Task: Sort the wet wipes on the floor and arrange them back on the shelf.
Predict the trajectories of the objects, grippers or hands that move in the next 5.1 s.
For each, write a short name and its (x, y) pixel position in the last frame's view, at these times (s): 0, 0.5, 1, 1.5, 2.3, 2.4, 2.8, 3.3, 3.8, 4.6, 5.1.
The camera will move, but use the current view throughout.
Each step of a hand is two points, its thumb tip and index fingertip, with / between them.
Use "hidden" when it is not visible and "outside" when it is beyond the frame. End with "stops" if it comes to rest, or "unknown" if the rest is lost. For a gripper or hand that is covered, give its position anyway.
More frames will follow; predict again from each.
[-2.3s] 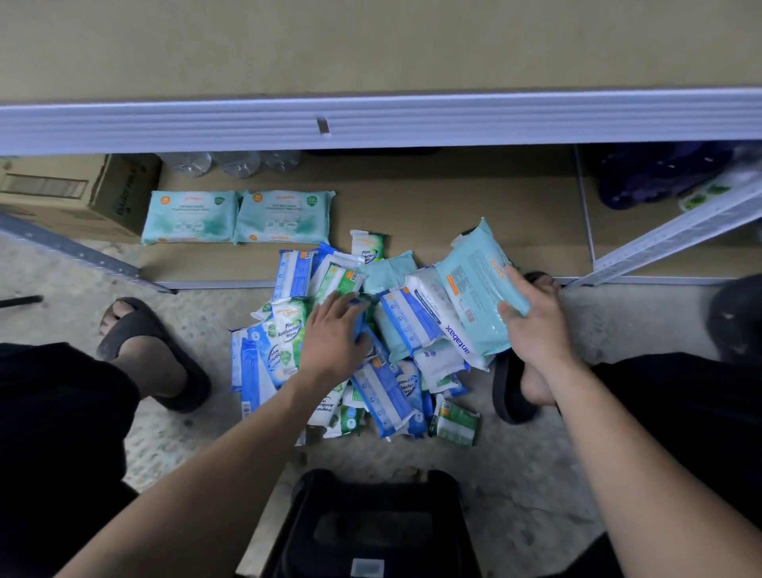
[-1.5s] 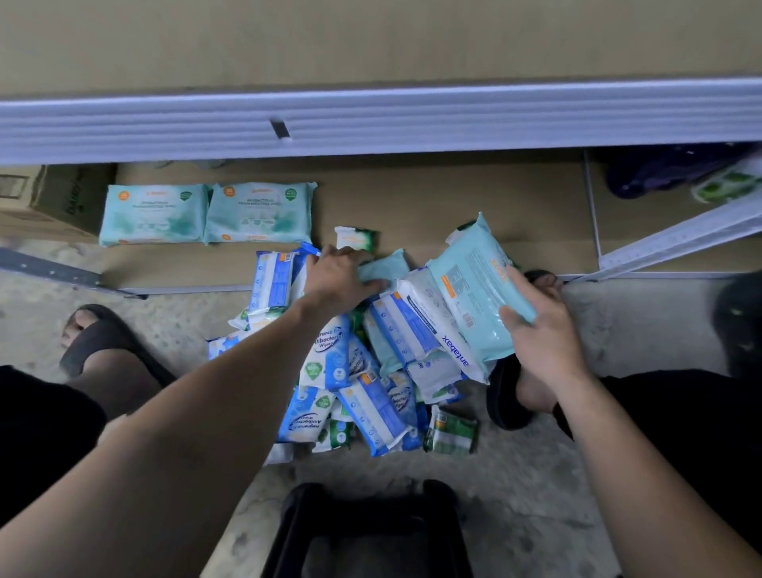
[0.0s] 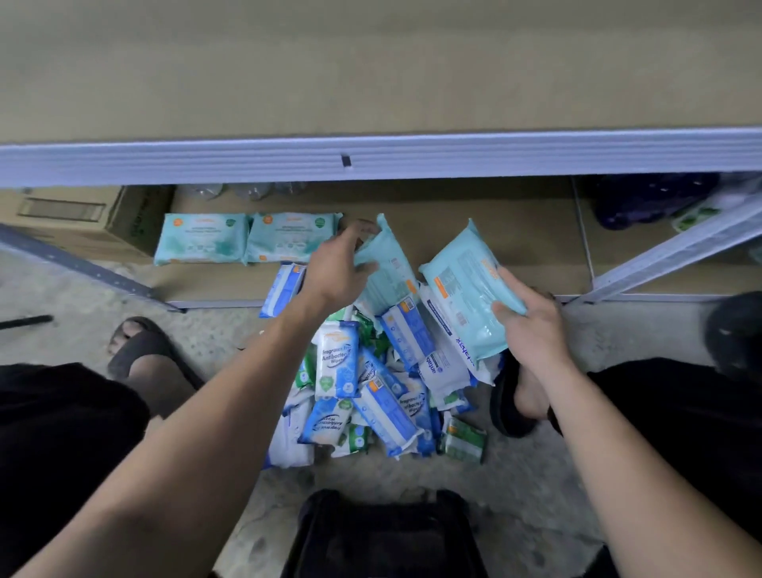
large teal wipes pack: (472, 290) (378, 324) (335, 347) (359, 326) (422, 333) (426, 333) (437, 319) (424, 305) (445, 302) (468, 307) (443, 305)
large teal wipes pack: (387, 269) (286, 328) (257, 350) (251, 321) (334, 343) (335, 342) (341, 332) (345, 323) stops
left hand: (376, 263)/(372, 230) (268, 318)/(262, 312) (252, 349)/(241, 325) (240, 313)/(222, 285) (347, 384)/(344, 358) (355, 379)/(342, 356) (384, 341)/(332, 307) (362, 358)/(343, 306) (358, 359)/(341, 305) (357, 364)/(340, 302) (355, 364)/(334, 303)
right hand: (493, 307)/(494, 265) (414, 326)/(419, 286) (364, 364)/(360, 328) (385, 326)/(388, 297) (444, 336)/(459, 303) (453, 336)/(463, 303) (455, 325)/(470, 300) (423, 344)/(452, 296) (458, 317)/(458, 294) (480, 318)/(491, 286) (439, 318)/(454, 297)

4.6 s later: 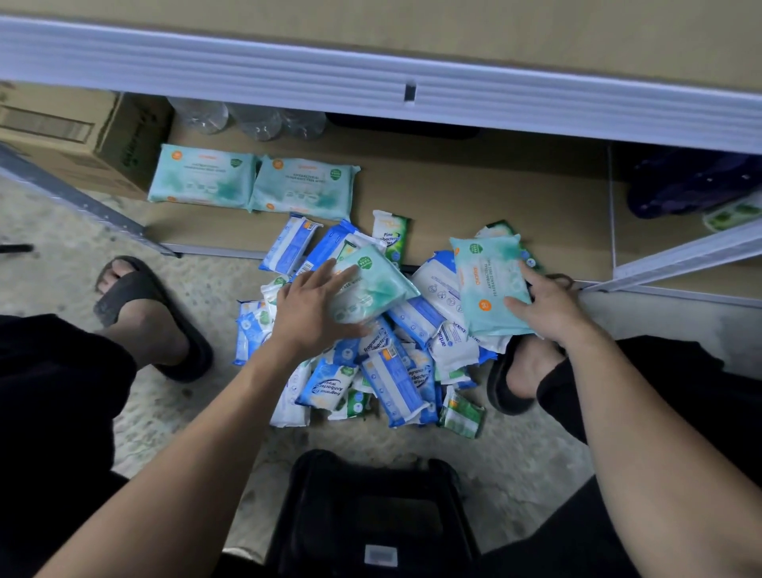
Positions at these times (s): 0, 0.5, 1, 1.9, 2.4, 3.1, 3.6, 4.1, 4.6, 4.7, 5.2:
large teal wipes pack: (492, 284) (468, 280) (459, 281) (440, 244) (336, 191) (295, 183) (291, 180) (303, 182) stops
large teal wipes pack: (364, 286) (360, 284) (362, 283) (335, 262) (208, 184) (202, 169) (188, 168) stops
left hand: (369, 331)/(355, 264) (368, 331)/(349, 265) (370, 324)/(354, 262) (330, 300)/(320, 239) (200, 213)/(212, 153) (192, 185)/(216, 144) (193, 195)/(221, 158) (265, 255)/(269, 221) (354, 331)/(339, 291) (358, 344)/(340, 293) (356, 348)/(336, 297)
right hand: (500, 296)/(514, 264) (458, 293)/(475, 272) (456, 303)/(454, 250) (423, 270)/(446, 209) (331, 222)/(334, 159) (294, 214)/(287, 153) (295, 211)/(292, 155) (359, 254)/(371, 213) (412, 345)/(413, 304) (415, 343)/(418, 301) (428, 334)/(435, 293)

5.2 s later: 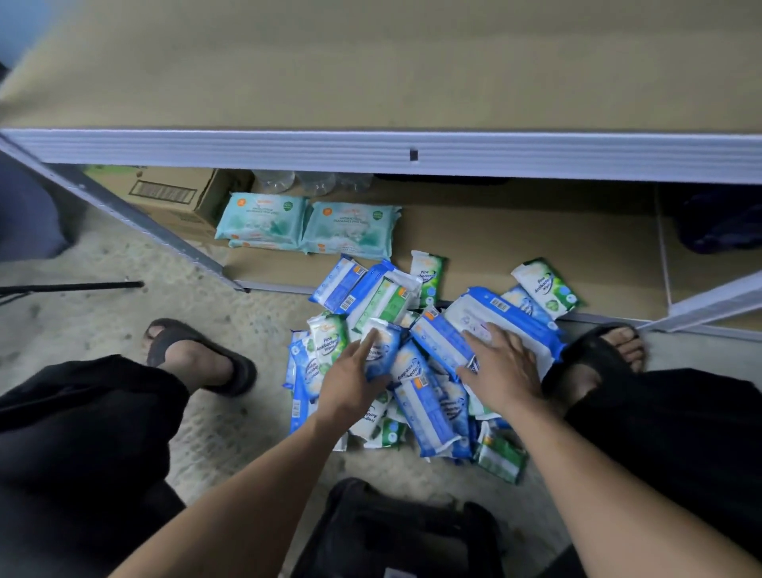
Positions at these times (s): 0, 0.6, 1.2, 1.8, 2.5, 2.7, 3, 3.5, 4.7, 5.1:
small green wipes pack with white stripe: (383, 304) (386, 301) (389, 301) (392, 320) (354, 380) (339, 387) (316, 392) (312, 387) (300, 448) (300, 448)
large blue and white Antabax pack: (506, 328) (506, 328) (506, 328) (492, 330) (523, 353) (532, 346) (543, 346) stops
small blue wipes pack: (442, 341) (442, 341) (442, 341) (442, 341) (442, 341) (442, 341) (425, 369) (405, 423) (390, 435) (390, 435)
small blue wipes pack: hidden hidden hidden hidden (305, 346) (305, 346) (305, 346) (305, 346) (312, 373) (324, 396)
left hand: (389, 375)/(373, 326) (386, 314)/(370, 298) (397, 310)/(375, 292) (395, 342)/(376, 308) (360, 403)/(334, 365) (347, 409)/(318, 378) (322, 413)/(295, 388) (320, 380)/(300, 368) (302, 381)/(302, 363) (306, 380)/(306, 379)
right hand: (458, 364)/(467, 326) (520, 307)/(531, 290) (520, 303)/(536, 287) (476, 349)/(504, 305) (508, 375)/(535, 327) (497, 362)/(520, 321) (419, 391)/(430, 344) (400, 426)/(402, 396) (354, 342)/(346, 311) (355, 343)/(347, 311)

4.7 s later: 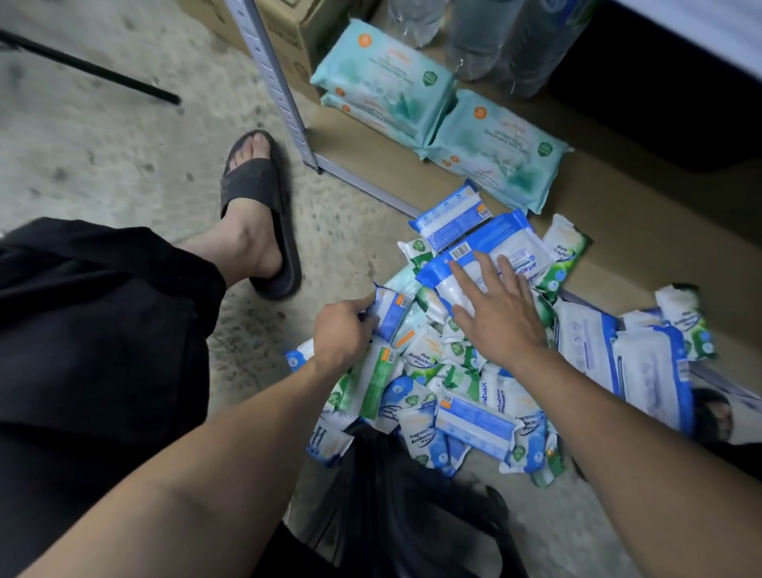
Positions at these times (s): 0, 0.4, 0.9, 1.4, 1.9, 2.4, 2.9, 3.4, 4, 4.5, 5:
large teal wipes pack: (405, 292) (405, 292) (397, 299) (402, 309) (385, 276) (520, 257) (515, 328) (513, 322) (574, 304) (560, 305) (573, 289)
small blue wipes pack: (388, 315) (399, 349) (399, 349) (399, 349) (399, 349) (399, 349) hidden hidden hidden hidden hidden
left hand: (370, 316)/(372, 294) (377, 319)/(374, 315) (399, 319)/(377, 300) (393, 320)/(377, 307) (369, 291)/(359, 272) (503, 277)/(507, 240) (495, 372)/(512, 336) (496, 352)/(497, 282) (496, 306)/(485, 259) (498, 291)/(487, 248) (493, 286)/(487, 247)
right hand: (457, 303)/(458, 259) (457, 304)/(458, 260) (457, 303)/(458, 261) (461, 305)/(460, 263) (483, 339)/(486, 298) (597, 312)/(603, 279) (561, 357)/(576, 326) (518, 371)/(540, 298) (550, 310)/(612, 299) (560, 357)/(556, 265) (549, 332)/(585, 252)

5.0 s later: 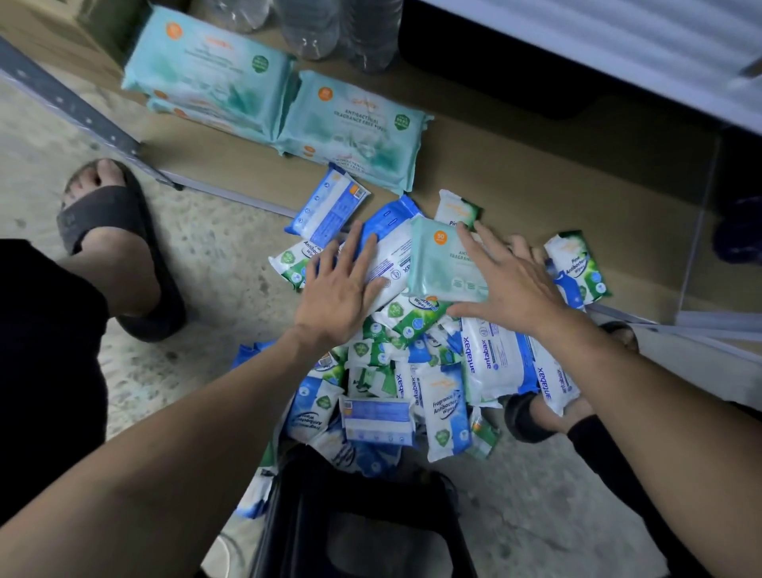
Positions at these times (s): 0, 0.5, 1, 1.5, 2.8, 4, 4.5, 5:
large teal wipes pack: (458, 262) (441, 213) (343, 119) (347, 112) (359, 121) stops
small green and white wipes pack: (457, 210) (457, 210) (457, 210) (457, 210) (457, 210) (476, 229) (513, 238) (426, 308)
small green and white wipes pack: (576, 267) (576, 267) (576, 267) (576, 267) (576, 267) (578, 255) (624, 269) (539, 353)
left hand: (380, 277)/(369, 236) (360, 243)/(329, 211) (337, 219)/(313, 198) (336, 218)/(311, 195) (418, 260)/(406, 234) (474, 240)/(460, 212) (518, 231)/(501, 214) (422, 350)/(396, 302)
right hand: (443, 312)/(461, 222) (424, 256)/(460, 162) (348, 157)/(345, 64) (350, 144)/(345, 95) (511, 268)/(527, 224) (578, 271)/(589, 249) (609, 273)/(685, 213) (537, 340)/(575, 298)

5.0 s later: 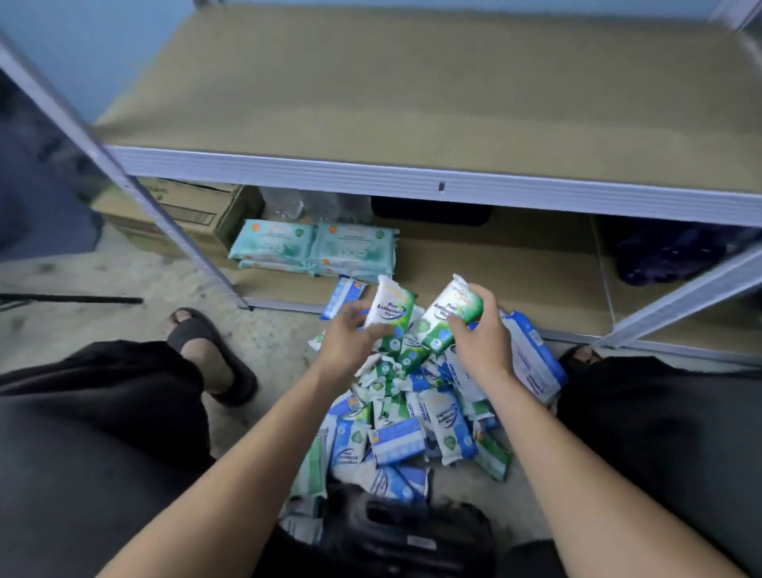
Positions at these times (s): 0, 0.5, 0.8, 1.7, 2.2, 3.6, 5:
small green and white wipes pack: (391, 309) (298, 318) (282, 309) (271, 288) (259, 279) stops
small green and white wipes pack: (449, 315) (365, 317) (337, 304) (316, 287) (303, 285) stops
small blue wipes pack: (344, 298) (344, 298) (344, 298) (344, 298) (344, 298) (340, 301) (450, 329)
small green and white wipes pack: (319, 341) (319, 341) (319, 341) (319, 341) (319, 341) (328, 336) (307, 351)
left hand: (393, 329)/(376, 309) (307, 332)/(288, 322) (280, 314)/(265, 310) (282, 301)/(268, 288) (277, 287)/(259, 272) (327, 338)/(320, 329) (300, 357)/(295, 361)
right hand: (455, 316)/(466, 290) (371, 317)/(382, 297) (346, 301)/(358, 291) (327, 303)/(336, 291) (315, 316)/(316, 290) (328, 323)/(334, 308) (424, 353)/(434, 343)

